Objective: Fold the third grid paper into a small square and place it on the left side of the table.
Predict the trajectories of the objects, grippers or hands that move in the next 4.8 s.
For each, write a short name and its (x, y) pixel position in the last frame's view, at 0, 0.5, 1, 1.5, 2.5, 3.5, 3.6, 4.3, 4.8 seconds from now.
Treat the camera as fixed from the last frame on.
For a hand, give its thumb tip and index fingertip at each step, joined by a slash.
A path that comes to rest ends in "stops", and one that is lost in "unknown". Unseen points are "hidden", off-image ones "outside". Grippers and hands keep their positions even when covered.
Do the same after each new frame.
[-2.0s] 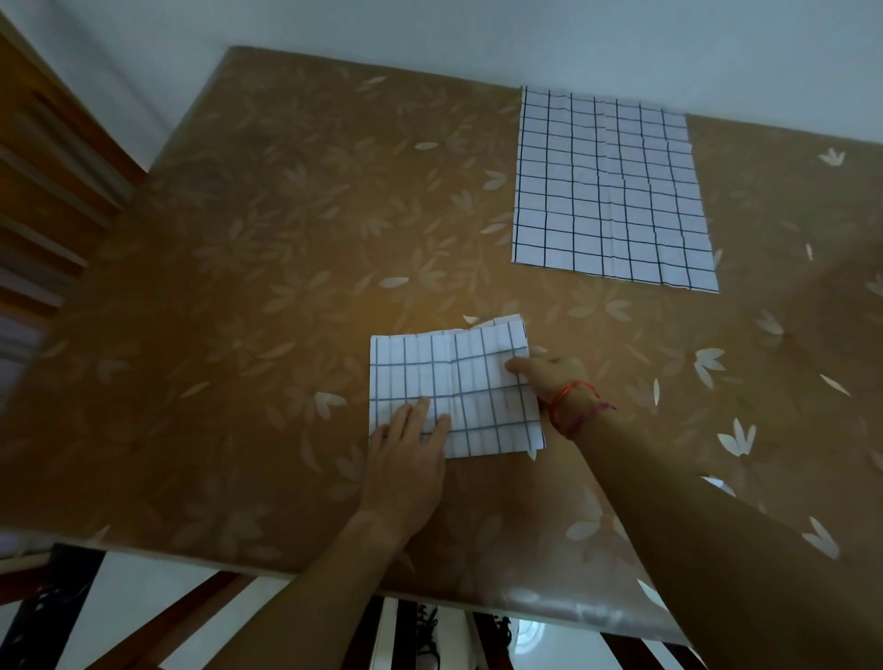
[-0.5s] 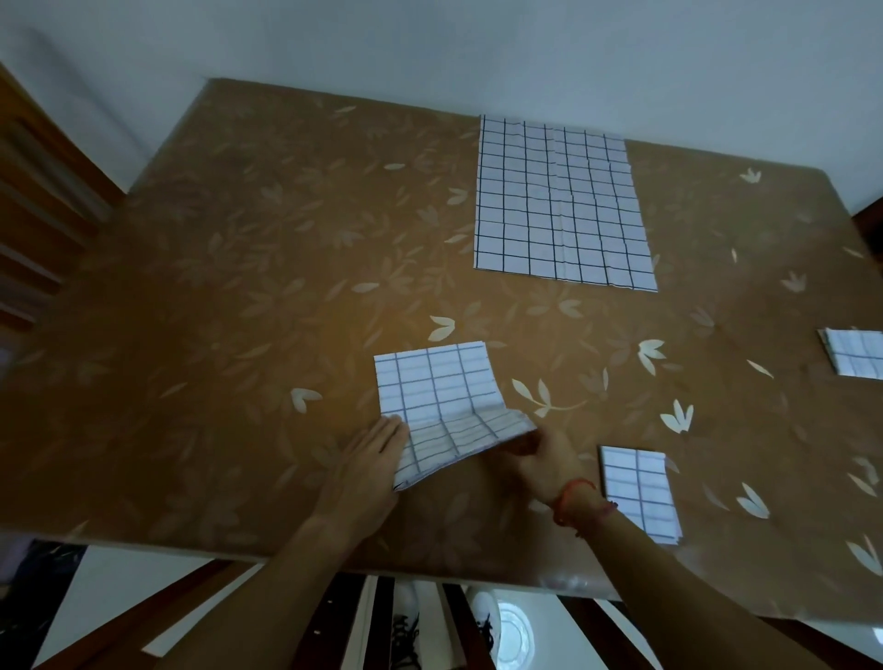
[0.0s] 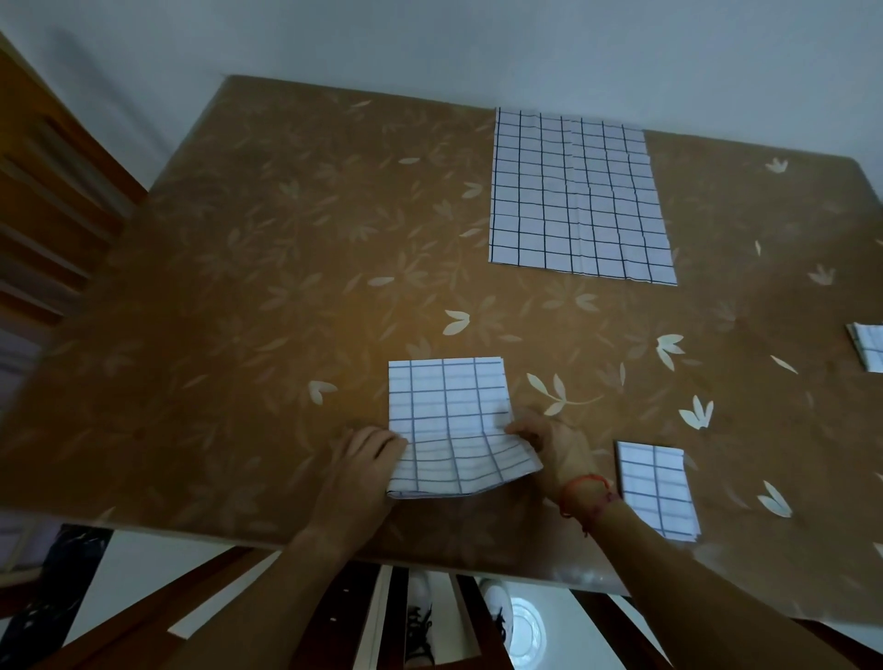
white grid paper: (453, 428) (454, 388) (446, 381) (460, 368) (460, 368) (442, 373) (442, 368) (465, 374) (474, 424)
left hand: (391, 485)/(401, 447) (393, 420)/(391, 407) (389, 415)/(380, 388) (405, 402)/(395, 379) (407, 409)/(394, 371) (411, 409)/(400, 359) (412, 409)/(401, 359) (430, 459)/(437, 403) (426, 462)/(433, 442)
right hand: (552, 498)/(553, 485) (506, 417)/(511, 404) (490, 403)/(506, 375) (414, 405)/(416, 368) (513, 416)/(519, 383) (471, 386)/(475, 361) (464, 376)/(471, 363) (499, 406)/(503, 407) (508, 470)/(521, 469)

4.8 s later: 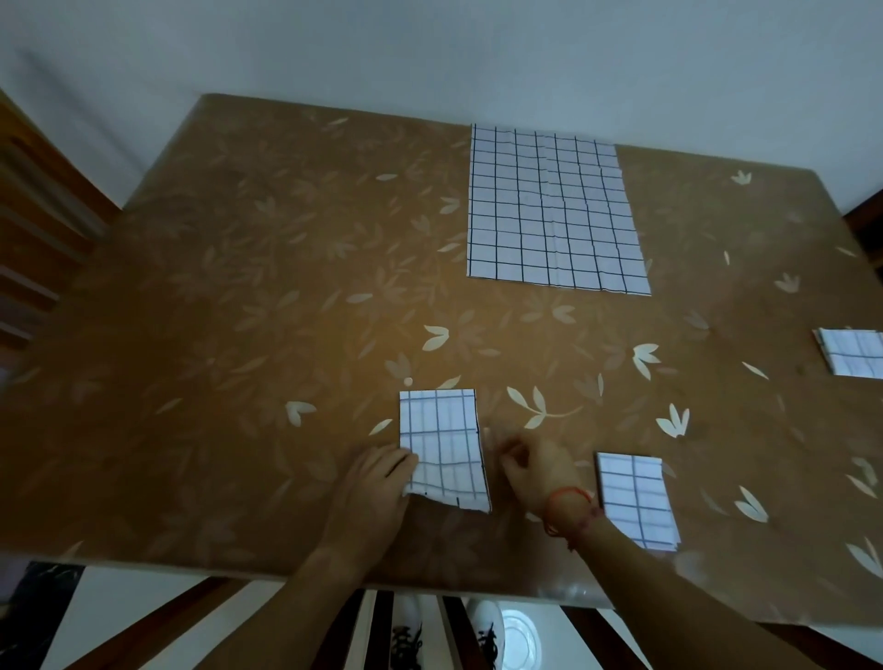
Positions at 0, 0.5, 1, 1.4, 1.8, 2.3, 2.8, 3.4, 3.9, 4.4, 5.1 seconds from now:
white grid paper: (444, 448) (438, 446) (432, 412) (424, 399) (427, 389) (427, 389) (427, 389) (431, 412) (445, 426) (376, 472) (119, 517)
left hand: (406, 481)/(413, 460) (403, 467)/(408, 455) (399, 441)/(393, 423) (402, 441)/(401, 406) (400, 444)/(402, 409) (398, 448)/(401, 409) (406, 436)/(408, 395) (406, 423)/(414, 408) (425, 423)/(431, 408) (356, 428)/(354, 416) (156, 463)/(154, 454)
right hand: (490, 485)/(504, 483) (472, 483)/(469, 452) (460, 441)/(474, 393) (452, 432)/(454, 393) (416, 442)/(415, 406) (460, 440)/(463, 404) (451, 440)/(455, 395) (452, 441)/(440, 386) (485, 425)/(477, 418) (424, 429)/(433, 430) (254, 470)/(265, 468)

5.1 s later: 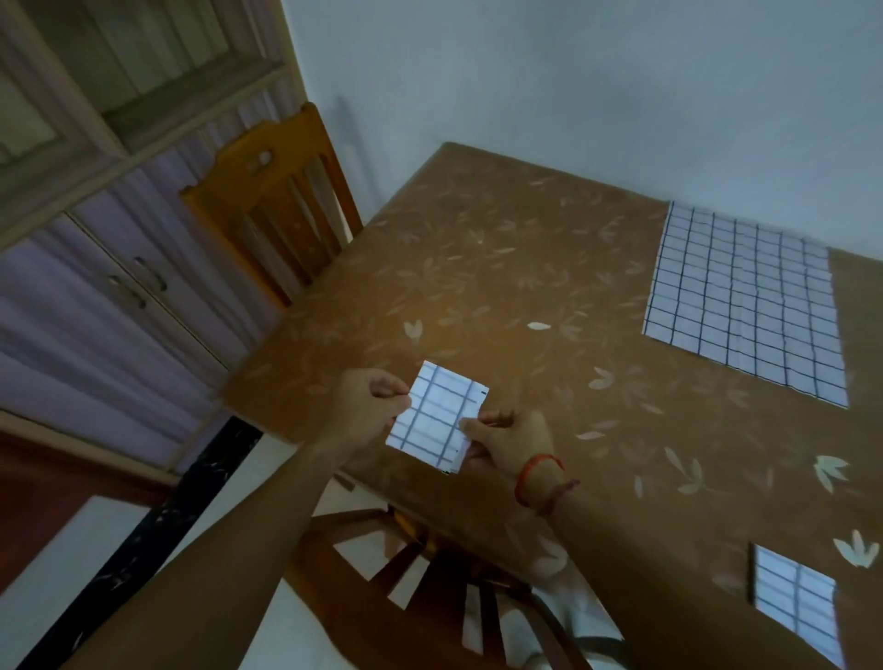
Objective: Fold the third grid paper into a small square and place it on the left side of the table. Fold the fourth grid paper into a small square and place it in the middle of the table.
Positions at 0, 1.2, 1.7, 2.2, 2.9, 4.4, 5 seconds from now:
white grid paper: (437, 416) (402, 401) stops
left hand: (407, 397)/(406, 391) (386, 394)/(387, 390) (393, 394)/(403, 371) (388, 403)/(400, 376) (332, 463)/(369, 423) (382, 379)/(392, 384) (383, 375)/(394, 378)
right hand: (465, 429)/(475, 430) (421, 414)/(432, 412) (389, 412)/(404, 378) (406, 422)/(418, 384) (399, 428)/(419, 383) (439, 387)/(428, 390) (451, 391)/(448, 391)

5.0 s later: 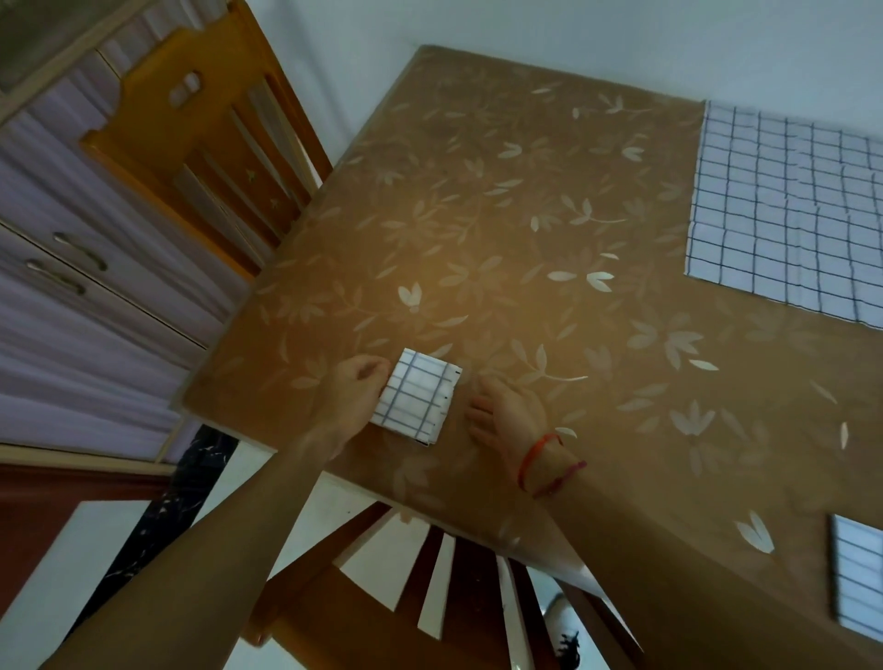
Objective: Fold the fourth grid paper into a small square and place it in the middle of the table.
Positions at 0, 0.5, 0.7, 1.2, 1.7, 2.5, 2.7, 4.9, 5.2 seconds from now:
white grid paper: (796, 210) (796, 210) (796, 210) (796, 210) (796, 210) (796, 210) (792, 218) hidden (691, 334)
left hand: (384, 363)/(398, 365) (545, 375)/(522, 335) (651, 388)/(617, 335) outside/(835, 321) outside/(841, 302) (774, 308)/(749, 272) (772, 310)/(746, 269) unknown
right hand: (472, 376)/(467, 375) (638, 388)/(649, 359) (758, 411)/(769, 372) outside outside (854, 331)/(867, 304) (851, 333)/(866, 311) unknown

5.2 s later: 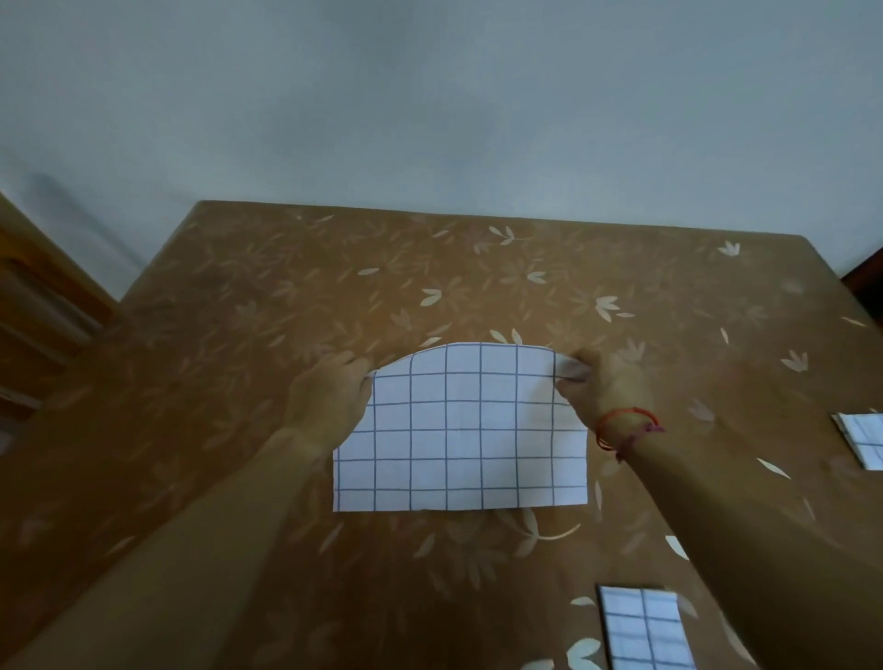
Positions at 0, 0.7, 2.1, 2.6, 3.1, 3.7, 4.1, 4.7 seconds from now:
left hand: (362, 375)/(360, 383) (406, 466)/(408, 442) (374, 563)/(360, 508) (373, 564)/(354, 513) (435, 500)/(420, 457) (471, 487)/(453, 439) (470, 487)/(453, 439) (468, 486)/(452, 430)
right hand: (578, 432)/(582, 428) (517, 441)/(526, 407) (507, 552)/(532, 495) (532, 538)/(564, 493) (567, 498)/(588, 517) (554, 420)/(560, 425) (542, 410)/(557, 414) (565, 425)/(571, 432)

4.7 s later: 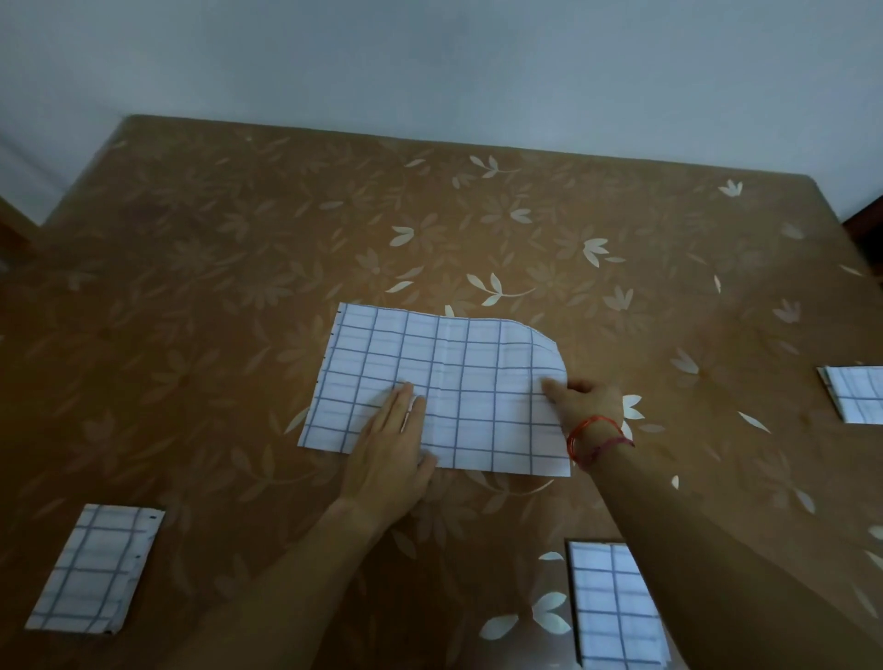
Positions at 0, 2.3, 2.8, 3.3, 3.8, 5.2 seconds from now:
white grid paper: (440, 392) (410, 475) (409, 469) stops
left hand: (436, 444)/(420, 385) (331, 514)/(325, 538) (330, 524)/(331, 472) (335, 523)/(327, 470) (326, 526)/(325, 479) (332, 537)/(331, 471)
right hand: (544, 378)/(550, 386) (499, 488)/(506, 473) (481, 469)/(492, 442) (389, 551)/(401, 490) (328, 611)/(355, 536) (451, 465)/(497, 440)

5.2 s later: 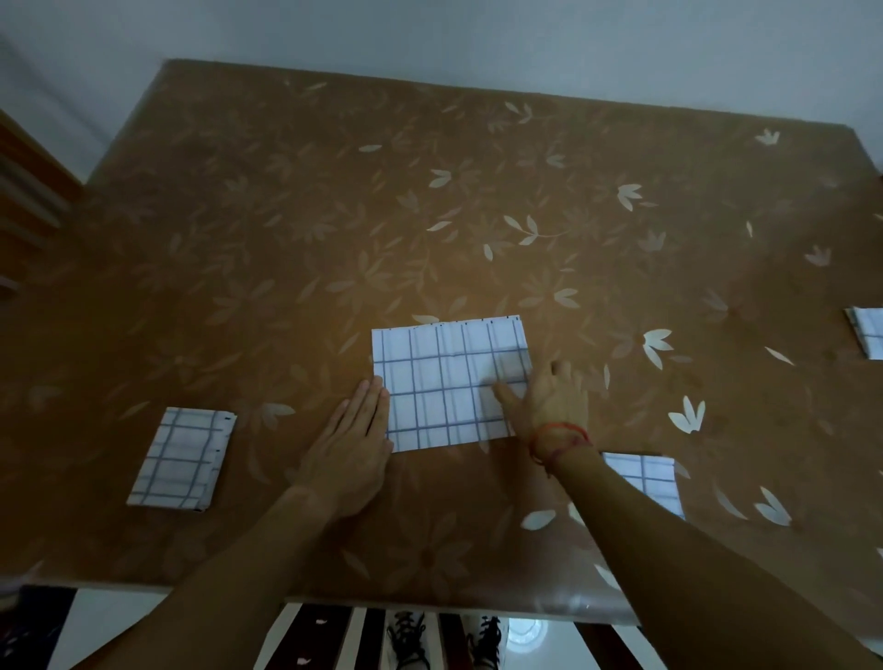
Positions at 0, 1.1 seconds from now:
right hand: (495, 381)/(535, 362) (524, 356)/(528, 360)

